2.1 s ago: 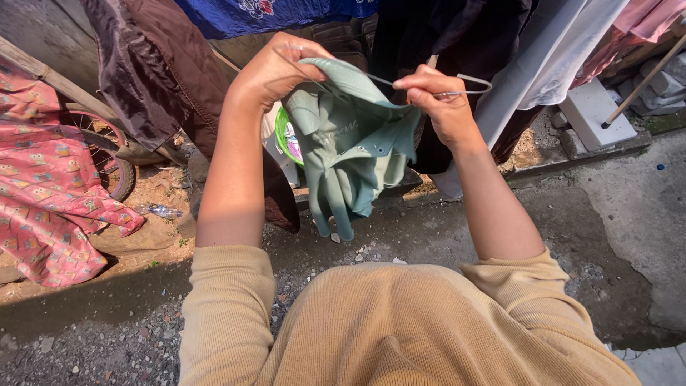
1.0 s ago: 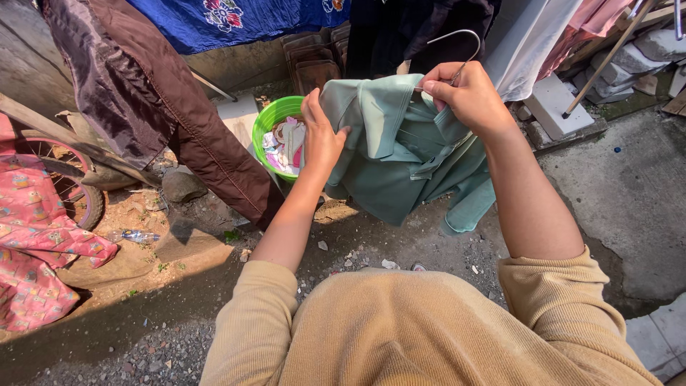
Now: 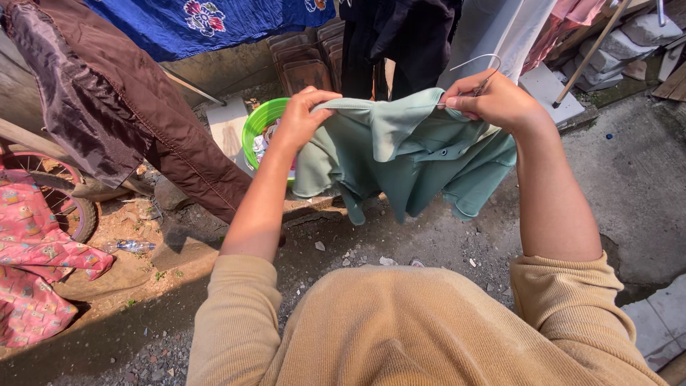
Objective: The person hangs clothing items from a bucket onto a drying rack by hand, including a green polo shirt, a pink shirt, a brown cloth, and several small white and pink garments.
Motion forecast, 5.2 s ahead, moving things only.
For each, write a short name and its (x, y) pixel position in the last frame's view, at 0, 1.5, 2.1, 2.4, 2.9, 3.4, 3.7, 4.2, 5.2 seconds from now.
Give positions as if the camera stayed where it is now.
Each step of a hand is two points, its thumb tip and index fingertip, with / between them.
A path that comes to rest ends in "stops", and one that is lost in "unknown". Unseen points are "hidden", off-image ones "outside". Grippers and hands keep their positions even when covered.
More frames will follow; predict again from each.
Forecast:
green polo shirt: (405, 152) (381, 154) (387, 151) (384, 158) (395, 157) (391, 164) (390, 171) (374, 160) (219, 68)
wire clothes hanger: (477, 84) (410, 90) (369, 64) (370, 68) (379, 75) (374, 87) (378, 81) (330, 54) hidden
left hand: (332, 113)/(340, 97) (325, 113)/(336, 107) (311, 101)/(317, 94) (315, 98)/(327, 78) (348, 78)/(350, 79) (374, 110)/(384, 97) (376, 79)/(389, 70) (339, 40)/(351, 55) (152, 25)/outside
right hand: (446, 104)/(440, 106) (450, 107)/(436, 120) (443, 126)/(454, 117) (428, 125)/(429, 121) (436, 137)/(432, 134) (436, 146)/(430, 140) (431, 144)/(427, 138) (420, 161)/(414, 148) unknown

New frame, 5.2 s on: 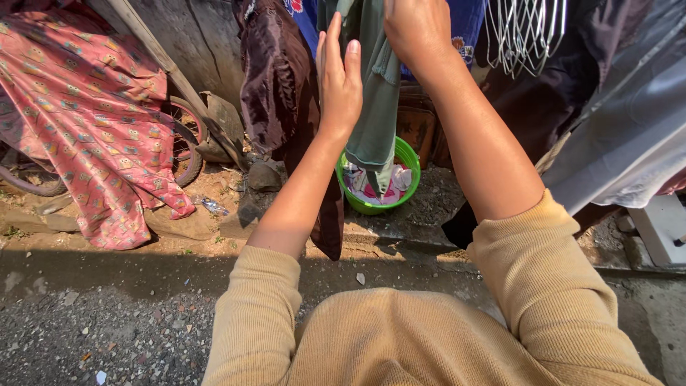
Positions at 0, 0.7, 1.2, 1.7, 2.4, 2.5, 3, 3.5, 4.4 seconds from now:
green polo shirt: (373, 91) (328, 92) (377, 152) stops
green plastic bucket: (378, 180) (378, 180) (378, 180) (378, 180) (416, 156) (413, 163) (422, 218) (502, 289) (553, 320)
left hand: (355, 48)/(338, 18) (381, 74)/(374, 40) (409, 204)/(409, 180) (408, 214)/(405, 196) (401, 207)/(396, 189) (399, 207)/(395, 188) (400, 262)/(404, 250) (453, 307)/(452, 310) (498, 335)/(494, 336)

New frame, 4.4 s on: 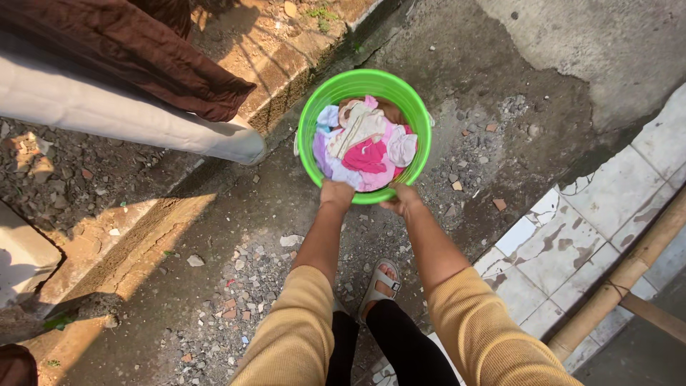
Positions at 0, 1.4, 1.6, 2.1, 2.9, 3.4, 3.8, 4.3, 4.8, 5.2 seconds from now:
green plastic bucket: (364, 136) (365, 157) stops
pale beige underwear: (357, 127) (395, 102) (387, 117) (382, 109) (397, 176) (330, 13) (354, 20) (367, 3) outside outside
left hand: (345, 191)/(346, 192) (379, 66)/(388, 72) (443, 20)/(466, 23) outside unknown
right hand: (389, 181)/(389, 180) (442, 59)/(446, 12) (421, 95)/(448, 25) (476, 47)/(452, 48) (385, 88)/(381, 65) unknown

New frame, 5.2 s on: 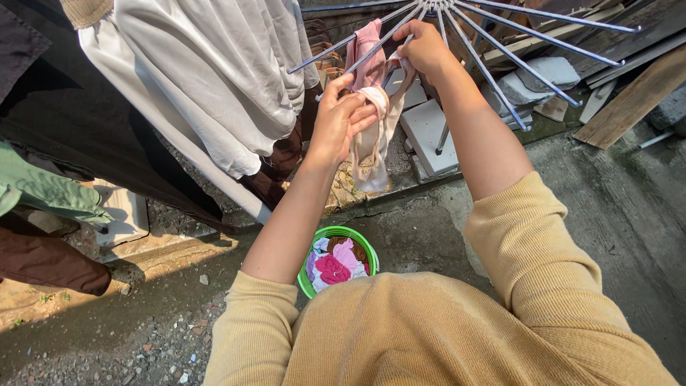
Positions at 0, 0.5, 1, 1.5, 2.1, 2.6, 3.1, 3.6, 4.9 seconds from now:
pale beige underwear: (377, 123) (389, 98) (366, 136) stops
light pink shirt: (346, 255) (346, 255) (346, 255) (346, 255) (346, 255) (346, 255) (351, 232) (348, 240) (347, 227)
left hand: (359, 96)/(351, 77) (371, 90)/(351, 66) (323, 200)/(315, 183) (336, 274)/(332, 252) (320, 256)/(312, 240) (314, 237)/(314, 218) (342, 237)/(345, 225) (341, 250)/(339, 234) (309, 203)/(320, 203)
right hand: (399, 51)/(396, 40) (411, 28)/outside (375, 176)/(372, 157) (354, 266)/(353, 246) (368, 248)/(367, 232) (378, 226)/(370, 208) (356, 242)/(352, 236) (355, 244)/(353, 241) (374, 206)/(375, 205)

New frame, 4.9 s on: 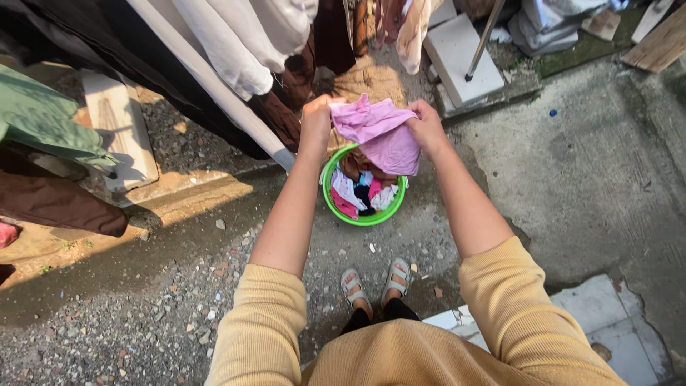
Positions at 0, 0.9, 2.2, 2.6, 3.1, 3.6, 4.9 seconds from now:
light pink shirt: (377, 131) (307, 106) (293, 176) (297, 157) (298, 176) (324, 188) (295, 193)
left hand: (329, 106)/(342, 106) (316, 16)/(319, 26) (289, 93)/(312, 100) (247, 100)/(263, 109) (295, 92)/(311, 107) (326, 175)/(323, 157) (302, 157)/(252, 128)
right hand: (403, 115)/(404, 114) (344, 117)/(361, 86) (333, 139)/(341, 110) (377, 118)/(387, 86) (351, 144)/(348, 110) (353, 99)/(337, 103) (348, 114)/(353, 96)

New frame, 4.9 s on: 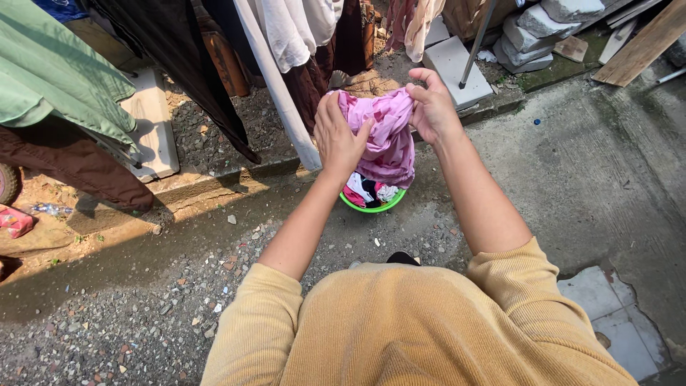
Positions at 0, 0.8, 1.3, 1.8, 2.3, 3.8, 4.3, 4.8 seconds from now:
light pink shirt: (382, 134) (367, 150) (391, 141) (442, 104) (418, 82) (363, 118) (363, 122) (358, 114)
left hand: (372, 118)/(335, 92) (366, 99)/(373, 99) (371, 120)/(371, 85) (432, 102)/(427, 96) outside (355, 61)/(348, 67) (348, 70)/(352, 71) (352, 78)/(349, 82)
right hand: (408, 85)/(411, 72) (401, 106)/(404, 112) (424, 88)/(419, 88) (467, 41)/(468, 35) (427, 121)/(421, 111) (392, 86)/(393, 84) (404, 114)/(407, 70) (385, 114)/(392, 93)

